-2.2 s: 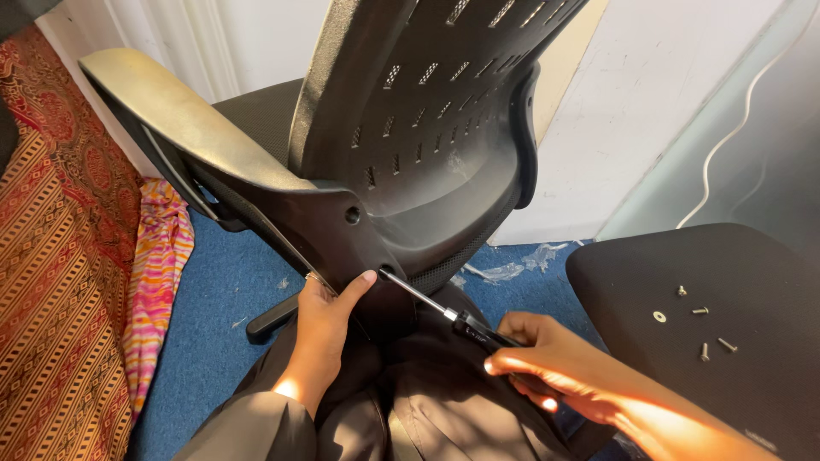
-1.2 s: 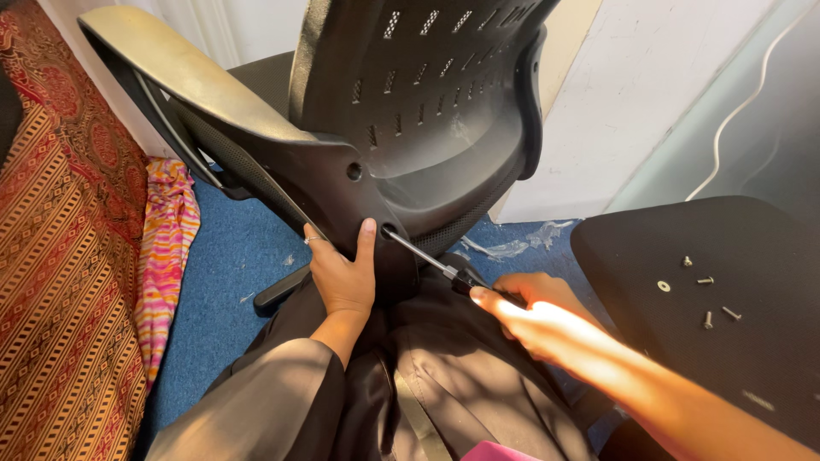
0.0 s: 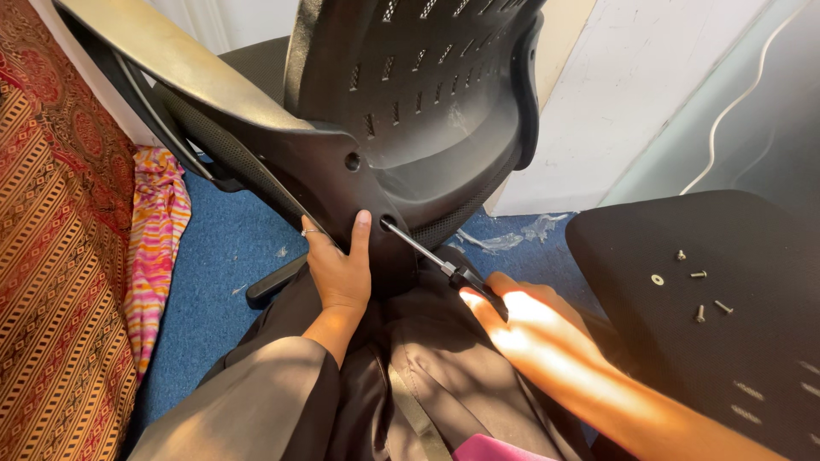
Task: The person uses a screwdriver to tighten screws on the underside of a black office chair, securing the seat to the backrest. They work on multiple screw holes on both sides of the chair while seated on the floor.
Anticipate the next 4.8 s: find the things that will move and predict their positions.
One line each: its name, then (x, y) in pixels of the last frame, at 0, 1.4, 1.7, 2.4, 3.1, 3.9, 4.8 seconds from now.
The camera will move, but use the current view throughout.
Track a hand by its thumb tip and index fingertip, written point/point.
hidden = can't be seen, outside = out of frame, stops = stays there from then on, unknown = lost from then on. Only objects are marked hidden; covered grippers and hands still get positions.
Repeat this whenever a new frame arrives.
black-handled screwdriver: (461, 278) (474, 261) (467, 271) (473, 277) (485, 266) (473, 271) (474, 278)
left hand: (367, 215)/(327, 201) (370, 216)/(331, 194) (372, 214)/(335, 199) (371, 212)/(338, 197) (433, 249)/(450, 250) (351, 213)/(310, 226) (351, 189)/(316, 180)
right hand: (468, 294)/(495, 307) (497, 278)/(509, 258) (478, 286)/(495, 286) (490, 271)/(488, 311) (516, 298)/(520, 263) (510, 303)/(526, 280) (513, 286)/(507, 324)

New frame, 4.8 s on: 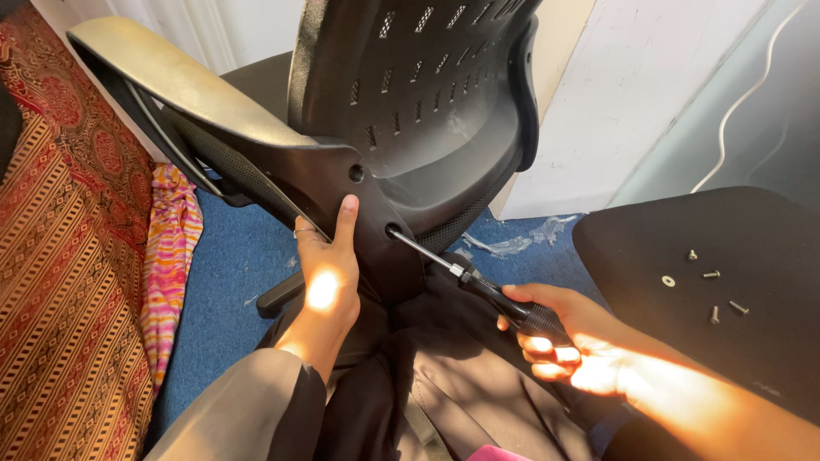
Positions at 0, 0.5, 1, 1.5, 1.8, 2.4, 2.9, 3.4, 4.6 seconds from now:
black-handled screwdriver: (477, 283) (484, 265) (475, 272) (477, 271) (478, 261) (471, 266) (473, 274) (482, 246) (472, 273)
right hand: (516, 289)/(512, 328) (520, 297)/(535, 271) (510, 306)/(525, 313) (508, 279)/(514, 302) (507, 287)/(525, 279) (487, 269)/(530, 309) (497, 298)/(505, 303) (515, 273)/(518, 231) (498, 279)/(514, 311)

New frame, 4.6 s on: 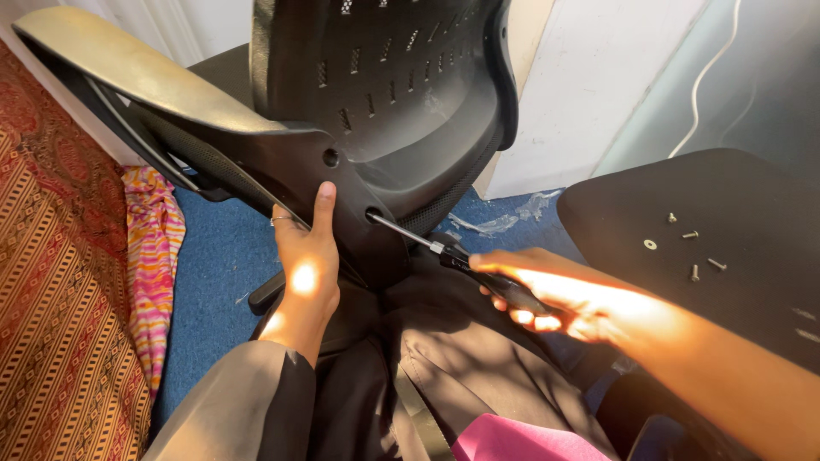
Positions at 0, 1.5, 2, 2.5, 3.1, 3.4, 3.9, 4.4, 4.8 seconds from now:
black-handled screwdriver: (455, 259) (458, 250) (459, 240) (456, 243) (444, 263) (440, 266) (431, 259) (423, 268) (421, 263)
left hand: (327, 189)/(304, 183) (326, 194)/(304, 189) (326, 194)/(300, 187) (323, 190)/(284, 189) (314, 188)/(290, 178) (310, 195)/(293, 181) (299, 194)/(286, 184) (287, 192)/(276, 179) (291, 192)/(278, 177)
right hand: (480, 262)/(498, 294) (499, 269)/(501, 272) (500, 275)/(516, 237) (488, 260)/(507, 258) (487, 269)/(476, 305) (467, 302)/(469, 292) (455, 289)/(486, 285) (447, 260)/(449, 300) (442, 289)/(469, 295)

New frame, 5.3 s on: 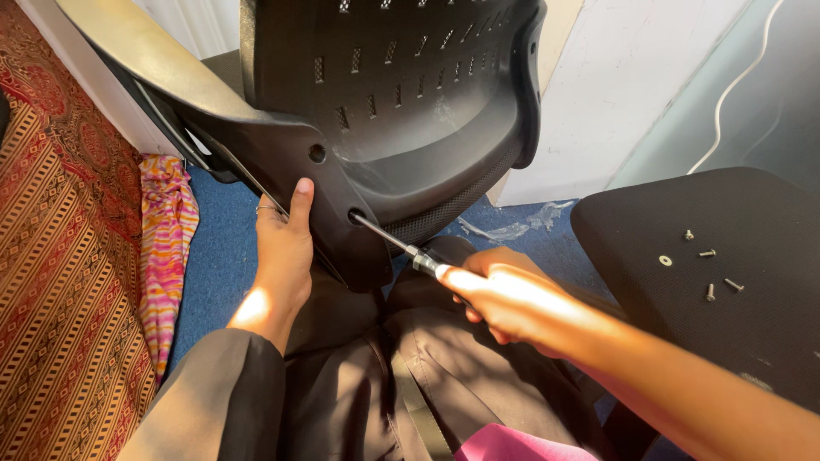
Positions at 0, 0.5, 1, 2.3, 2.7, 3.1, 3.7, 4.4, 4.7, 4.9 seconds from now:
black-handled screwdriver: (428, 264) (436, 265) (436, 255) (454, 276) (468, 285) (508, 249) (585, 248) (616, 252) (596, 262) (578, 283)
black office chair with armrests: (356, 125) (358, 127) (360, 127) (349, 133) (341, 137) (327, 139) (303, 144) (353, 132) stops
left hand: (306, 183)/(295, 171) (306, 185)/(298, 172) (310, 188)/(302, 175) (285, 185)/(281, 170) (219, 183)/(237, 184) (156, 184)/(185, 179) (104, 173)/(108, 179) (549, 202)/(548, 211) (606, 255)/(603, 263) (591, 280)/(585, 283)
right hand: (441, 266)/(466, 306) (455, 278)/(467, 284) (468, 274)/(488, 284) (479, 282)/(475, 312) (490, 290)/(488, 318) (521, 266)/(532, 288) (596, 257)/(590, 277) (609, 275)/(607, 284) (612, 293)/(593, 280) (631, 285)/(621, 293)

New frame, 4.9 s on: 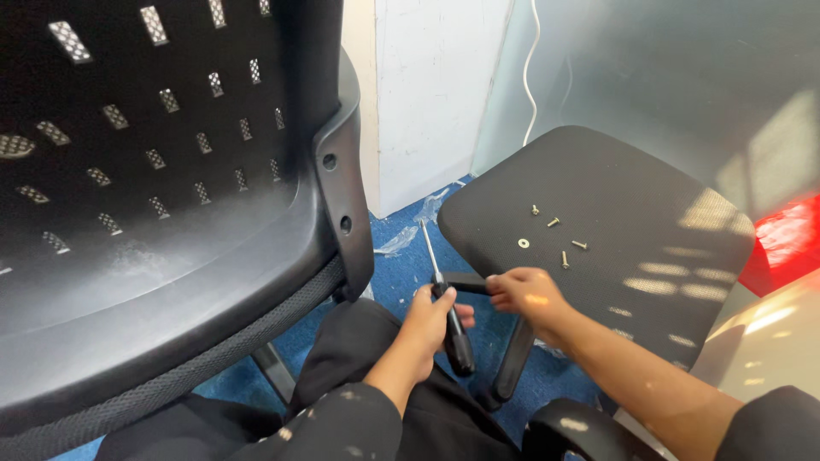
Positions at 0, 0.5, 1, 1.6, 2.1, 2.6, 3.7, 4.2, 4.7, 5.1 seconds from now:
black-handled screwdriver: (443, 296) (438, 308) (439, 309) (434, 313) (372, 302) (309, 281) (314, 206) stops
black office chair with armrests: (167, 224) (167, 224) (167, 224) (167, 224) (167, 224) (167, 224) (148, 230) (155, 228) (153, 221) (154, 221)
silver screw: (579, 245) (582, 245) (590, 252) (511, 212) (353, 165) (338, 155) (320, 191) (326, 187) stops
left hand: (451, 291)/(452, 292) (443, 294)/(451, 303) (441, 297)/(451, 305) (437, 299)/(446, 307) (374, 292)/(387, 290) (311, 274)/(327, 268) (332, 215)/(310, 181) (339, 212)/(321, 175) stops
right hand: (493, 278)/(490, 287) (594, 258)/(582, 241) (588, 258)/(594, 245) (514, 220)/(514, 211) (365, 173)/(364, 164) (349, 161)/(350, 151) (338, 198)/(336, 174) (339, 193)/(340, 185) (338, 190)/(336, 184) (338, 187)/(357, 103)

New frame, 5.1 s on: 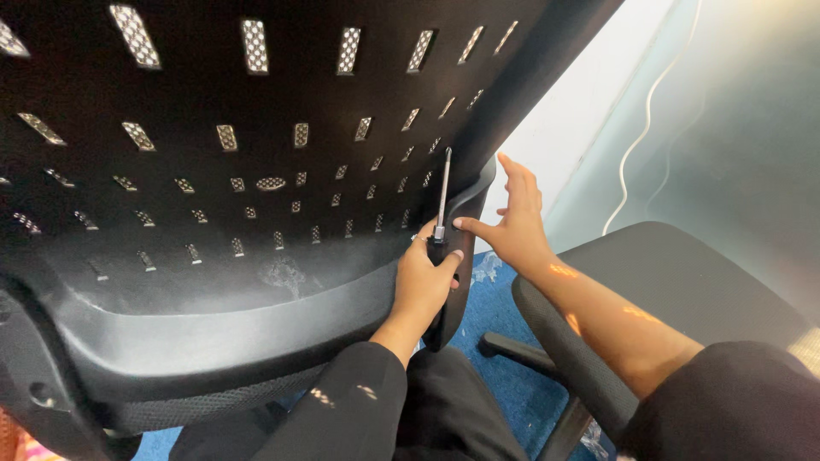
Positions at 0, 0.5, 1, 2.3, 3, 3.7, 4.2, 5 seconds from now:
black-handled screwdriver: (438, 241) (435, 241) (439, 240) (450, 237) (419, 255) (355, 300) (363, 368) (376, 365)
black office chair with armrests: (272, 225) (273, 223) (275, 221) (269, 238) (246, 225) (216, 216) stops
silver screw: (456, 223) (411, 271) stops
left hand: (459, 255)/(442, 215) (454, 250)/(438, 228) (459, 249)/(445, 240) (462, 236)/(447, 233) (444, 257)/(422, 248) (387, 312)/(348, 306) (370, 387)/(344, 381) (389, 380)/(364, 375)
right hand: (459, 228)/(499, 156) (469, 175)/(469, 145) (473, 163)/(482, 125) (478, 185)/(490, 149) (459, 242)/(479, 156) (424, 256)/(449, 172) stops

